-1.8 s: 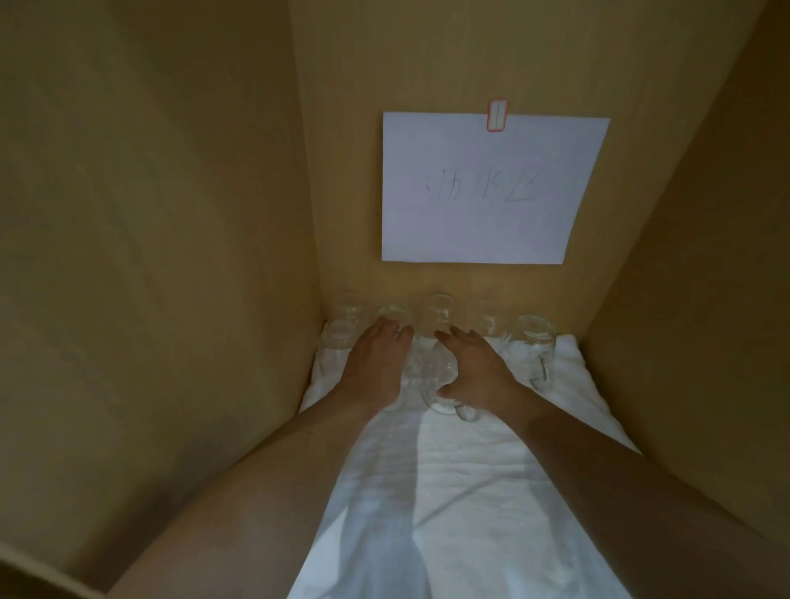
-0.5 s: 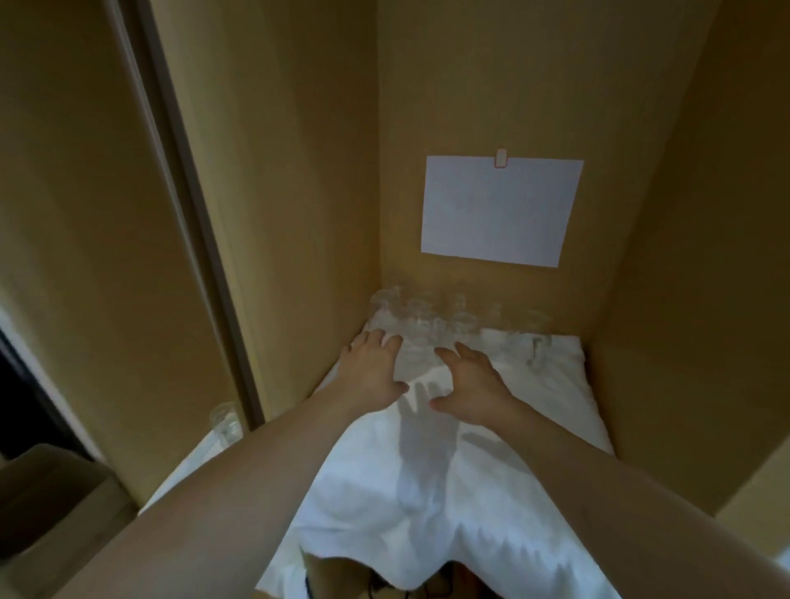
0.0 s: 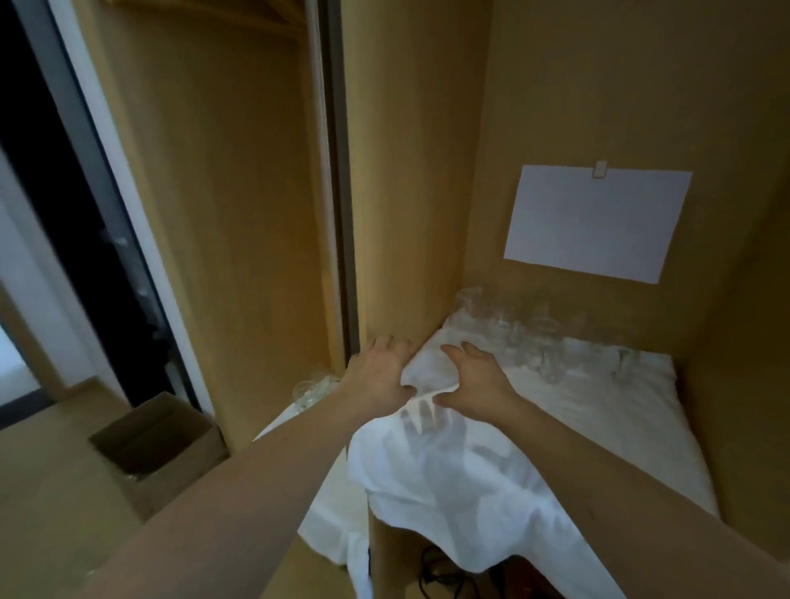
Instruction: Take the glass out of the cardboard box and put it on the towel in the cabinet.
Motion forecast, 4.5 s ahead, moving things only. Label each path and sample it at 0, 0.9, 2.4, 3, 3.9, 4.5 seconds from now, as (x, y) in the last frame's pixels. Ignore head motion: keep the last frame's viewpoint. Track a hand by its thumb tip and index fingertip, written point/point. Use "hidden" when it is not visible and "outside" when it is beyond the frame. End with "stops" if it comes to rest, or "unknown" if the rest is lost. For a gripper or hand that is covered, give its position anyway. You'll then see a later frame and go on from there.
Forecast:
left hand: (415, 386)/(407, 344) (150, 451)/(153, 404) (257, 395)/(266, 374) (295, 400)/(310, 385) (345, 447)/(358, 426) (364, 470)/(377, 442)
right hand: (429, 398)/(444, 343) (180, 479)/(214, 415) (267, 411)/(297, 397) (300, 424)/(332, 422) (366, 431)/(392, 441) (379, 436)/(408, 444)

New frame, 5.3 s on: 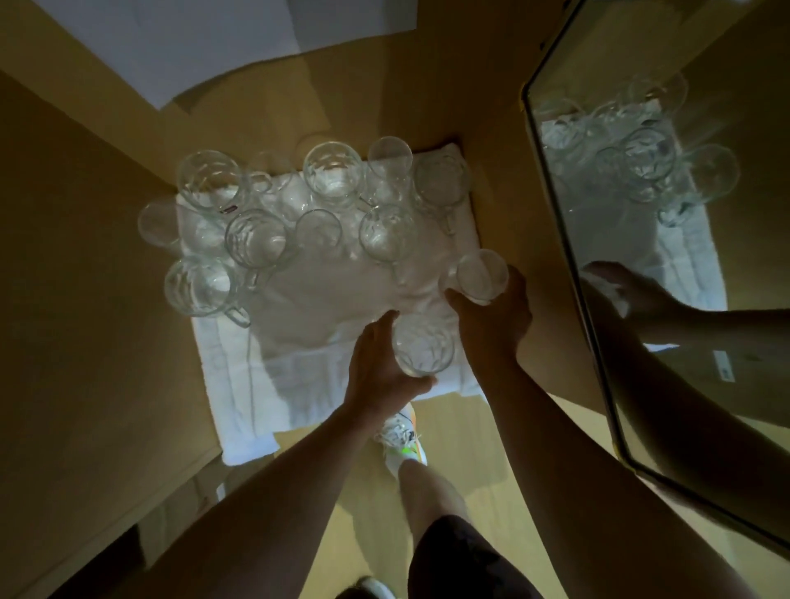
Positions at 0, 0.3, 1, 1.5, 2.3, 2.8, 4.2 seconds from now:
dimpled glass mug with handle: (422, 345) (374, 355) hidden hidden hidden hidden hidden
left hand: (436, 380)/(396, 314) (398, 399)/(344, 327) unknown
right hand: (444, 292)/(500, 265) (424, 308)/(487, 272) unknown

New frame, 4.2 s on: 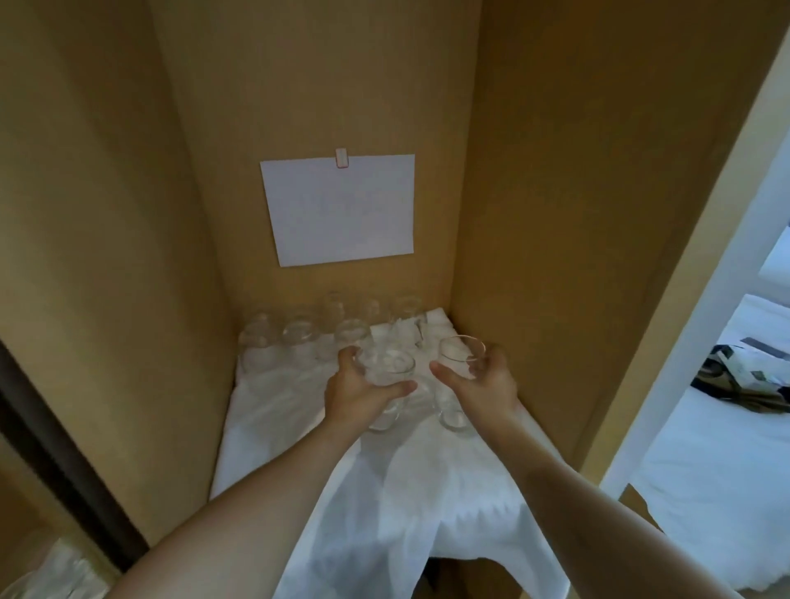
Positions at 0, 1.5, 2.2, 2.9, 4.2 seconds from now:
dimpled glass mug with handle: (385, 388) (385, 404) (386, 402) (394, 399) (427, 359)
tall clear glass tumbler: (459, 380) (423, 336) (394, 335) stops
left hand: (418, 381)/(362, 347) (409, 393)/(366, 374) (403, 379)/(368, 371) (417, 369)/(382, 366) (379, 330)/(370, 317)
right hand: (432, 363)/(471, 347) (415, 367)/(443, 325) (379, 336)/(393, 308) (429, 356)/(420, 378) (412, 360)/(424, 326)

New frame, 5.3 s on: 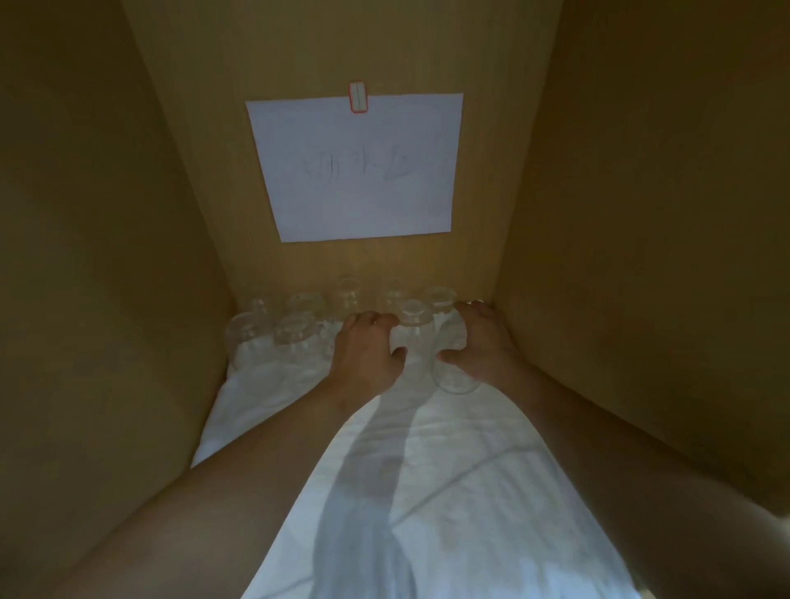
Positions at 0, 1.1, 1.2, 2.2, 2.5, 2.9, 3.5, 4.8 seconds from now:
left hand: (404, 345)/(394, 317) (331, 462)/(311, 406) (306, 485)/(284, 426) outside outside outside outside outside
right hand: (431, 356)/(455, 304) (358, 465)/(369, 381) (343, 486)/(355, 396) outside outside outside outside (0, 594)/(67, 543)

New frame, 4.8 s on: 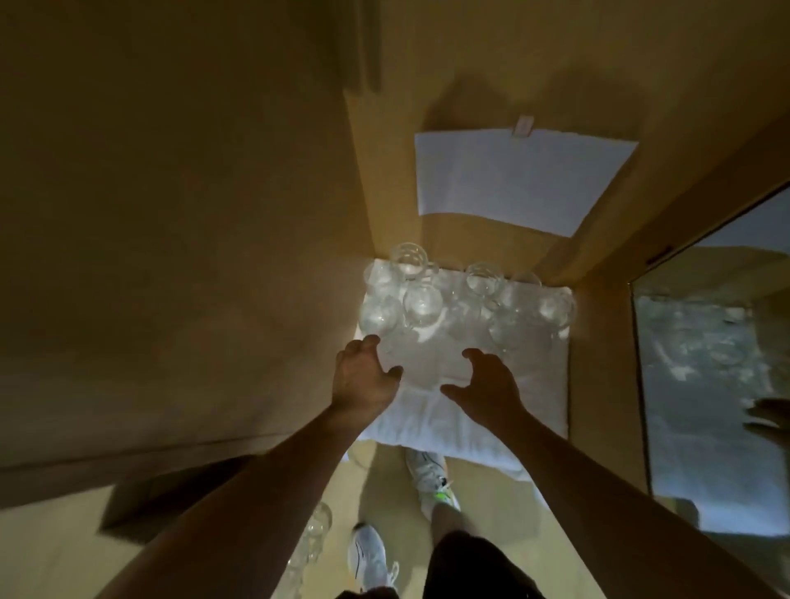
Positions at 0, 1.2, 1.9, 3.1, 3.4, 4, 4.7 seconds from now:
dimpled glass mug with handle: (380, 316) (380, 316) (399, 347) outside hidden hidden outside
tall clear glass tumbler: (460, 317) (460, 317) (469, 348) hidden hidden hidden hidden
left hand: (401, 368)/(377, 343) (401, 345)/(393, 347) (404, 360)/(405, 377) unknown
right hand: (440, 385)/(467, 349) (449, 331)/(465, 297) (449, 367)/(486, 333) unknown

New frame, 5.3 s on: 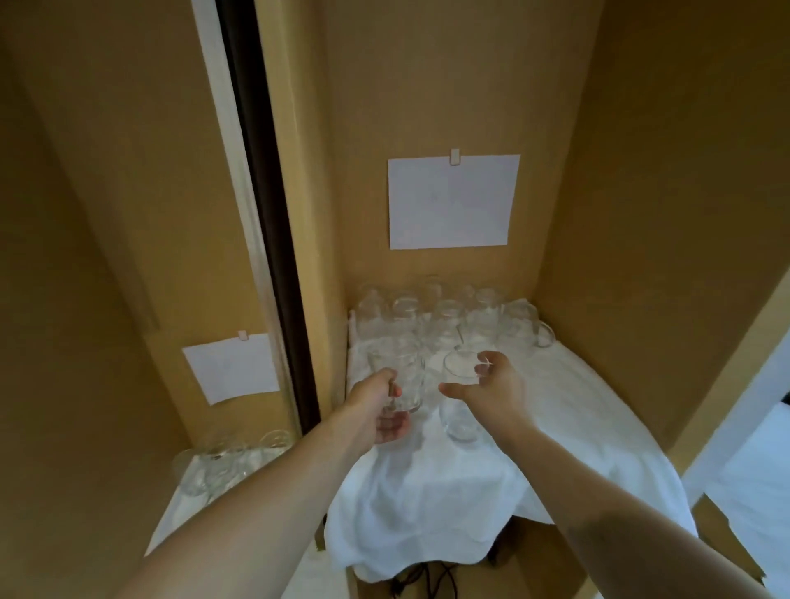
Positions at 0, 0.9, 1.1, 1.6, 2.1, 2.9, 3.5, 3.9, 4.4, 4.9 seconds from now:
dimpled glass mug with handle: (396, 374) (419, 353) (420, 356) (409, 356) (415, 350) (406, 346) (396, 356) (396, 349) (397, 345) (400, 342)
tall clear glass tumbler: (464, 395) (458, 372) (458, 370) (459, 370) (460, 369) (459, 370) (444, 341) (430, 336) stops
left hand: (396, 373)/(400, 394) (399, 392)/(407, 405) (405, 391)/(394, 398) (388, 395)/(380, 377) (419, 380)/(378, 353) (403, 376)/(399, 345) (382, 359)/(390, 329) (381, 353)/(384, 319) (384, 353)/(382, 318) (402, 352)/(383, 317)
right hand: (440, 384)/(478, 353) (443, 408)/(459, 371) (443, 404)/(461, 370) (443, 406)/(460, 376) (441, 405)/(461, 374) (441, 405)/(461, 375) (449, 366)/(458, 323) (430, 357)/(426, 309) (422, 355)/(415, 310) (429, 347)/(426, 297)

